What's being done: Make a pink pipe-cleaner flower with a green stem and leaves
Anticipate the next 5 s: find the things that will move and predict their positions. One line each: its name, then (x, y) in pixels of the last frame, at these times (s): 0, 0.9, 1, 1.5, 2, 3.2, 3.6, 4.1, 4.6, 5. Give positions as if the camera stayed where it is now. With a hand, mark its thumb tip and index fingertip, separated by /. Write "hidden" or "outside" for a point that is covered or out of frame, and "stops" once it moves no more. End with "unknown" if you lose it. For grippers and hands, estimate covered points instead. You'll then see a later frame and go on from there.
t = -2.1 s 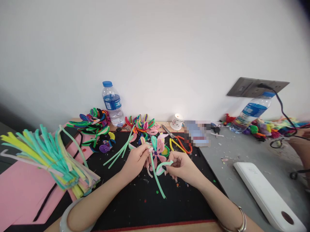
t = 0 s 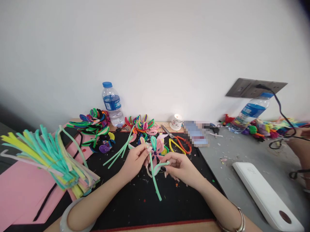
mint green pipe-cleaner stem: (154, 178) (167, 197) stops
pale mint pipe-cleaner leaf: (159, 167) (169, 184) (170, 185) stops
pale mint pipe-cleaner leaf: (131, 147) (131, 147) (131, 147) (131, 147) (131, 147) (139, 143) (132, 139) (124, 134) (121, 134) hidden
few loose mint pipe cleaners: (118, 153) (118, 153) (118, 153) (118, 153) (118, 153) (136, 138) (130, 136) (132, 138) (133, 141) (114, 146)
left hand: (151, 148)/(150, 156) (160, 169)/(159, 171) (159, 169)/(156, 171) (159, 169)/(154, 172) (161, 173)/(161, 167) (138, 148)/(139, 139) (132, 142)/(134, 133) (124, 135)/(123, 136) (123, 137)/(122, 129) (145, 139)/(149, 135)
right hand: (163, 167)/(162, 163) (171, 184)/(173, 180) (172, 186)/(174, 181) (172, 190)/(174, 184) stops

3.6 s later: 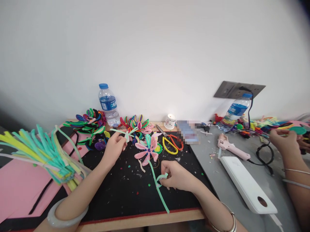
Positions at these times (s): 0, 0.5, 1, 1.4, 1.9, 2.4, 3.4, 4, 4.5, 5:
pale mint pipe-cleaner leaf: (127, 137) (119, 131) (116, 131) hidden hidden hidden (132, 137) stops
dark green and blue pipe-cleaner leaf: hidden hidden hidden hidden hidden hidden (146, 162) (146, 171) (149, 172) (149, 175)
few loose mint pipe cleaners: (125, 133) (126, 134) (127, 137) (109, 141) (118, 143) stops
left hand: (127, 139)/(128, 131) (119, 132)/(118, 133) (118, 134)/(117, 126) (139, 136)/(143, 133) (142, 130)/(143, 129) (136, 130)/(136, 127) (147, 162)/(148, 163) (152, 171)/(146, 171) (147, 172)/(147, 175) (147, 173)/(146, 179)

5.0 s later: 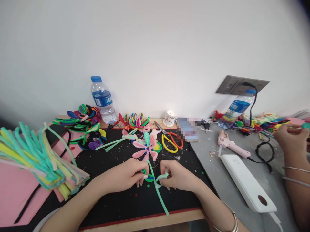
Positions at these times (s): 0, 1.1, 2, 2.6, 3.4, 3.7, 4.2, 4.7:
left hand: (146, 175)/(145, 181) (149, 177)/(149, 180) (147, 178)/(156, 182) (148, 179)/(157, 181) (149, 179)/(156, 181) (150, 180)/(156, 181) (150, 180)/(156, 181) (149, 177)/(152, 171)

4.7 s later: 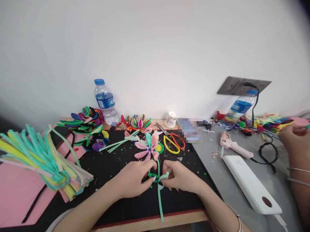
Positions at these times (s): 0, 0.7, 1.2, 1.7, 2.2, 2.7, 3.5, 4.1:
left hand: (152, 177)/(155, 172) (153, 175)/(144, 178) stops
right hand: (164, 182)/(166, 176) (164, 183)/(166, 180) (164, 181)/(171, 183) stops

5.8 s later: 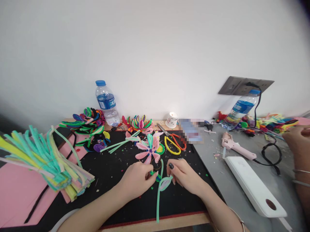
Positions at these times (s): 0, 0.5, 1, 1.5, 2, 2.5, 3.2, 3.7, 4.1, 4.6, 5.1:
mint green pipe-cleaner stem: (159, 191) (159, 190) (160, 190) (160, 190) (160, 182) (159, 178) stops
pale mint pipe-cleaner leaf: (165, 183) (166, 183) (168, 185) (168, 185) (166, 176) (166, 171) (165, 170) stops
dark green and blue pipe-cleaner leaf: (155, 176) (156, 175) (155, 174) (155, 175) (153, 171) (151, 167) (148, 166) (150, 170) (148, 169) stops
left hand: (155, 172)/(149, 180) (155, 173)/(148, 180) (159, 175)/(159, 173) (158, 178)/(158, 177) (158, 173)/(154, 172) (159, 169)/(154, 165) (159, 169)/(159, 159) (157, 173)/(160, 158) (157, 172)/(161, 164) (157, 172)/(161, 165) (157, 173)/(158, 170)
right hand: (167, 166)/(171, 176) (162, 165)/(163, 165) (164, 163)/(165, 164) (171, 194)/(169, 182) (169, 177)/(169, 176) (168, 172)/(168, 171) (164, 170)/(167, 169) stops

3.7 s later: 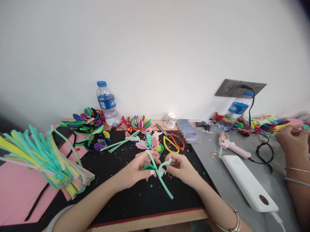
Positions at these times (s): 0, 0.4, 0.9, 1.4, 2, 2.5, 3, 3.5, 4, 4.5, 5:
mint green pipe-cleaner stem: (159, 176) (159, 176) (158, 176) (159, 177) (160, 176) (159, 177) (160, 174) (160, 174) (160, 173) (159, 171) (158, 170)
left hand: (156, 170)/(159, 156) (157, 169)/(160, 161) (156, 169)/(160, 163) (157, 170)/(157, 168) (156, 169)/(155, 164) (156, 170)/(155, 166) (155, 168)/(157, 163) (157, 167)/(155, 164) (156, 167)/(156, 164) (156, 166)/(155, 162) (157, 165)/(158, 160)
right hand: (163, 167)/(166, 166) (163, 169)/(166, 167) (163, 168)/(166, 168) (163, 169)/(166, 168) (163, 173)/(163, 172) (162, 177)/(158, 180) (161, 174)/(158, 178) (161, 174)/(159, 179) (160, 173)/(159, 177) (160, 171)/(160, 175) (161, 168)/(159, 169)

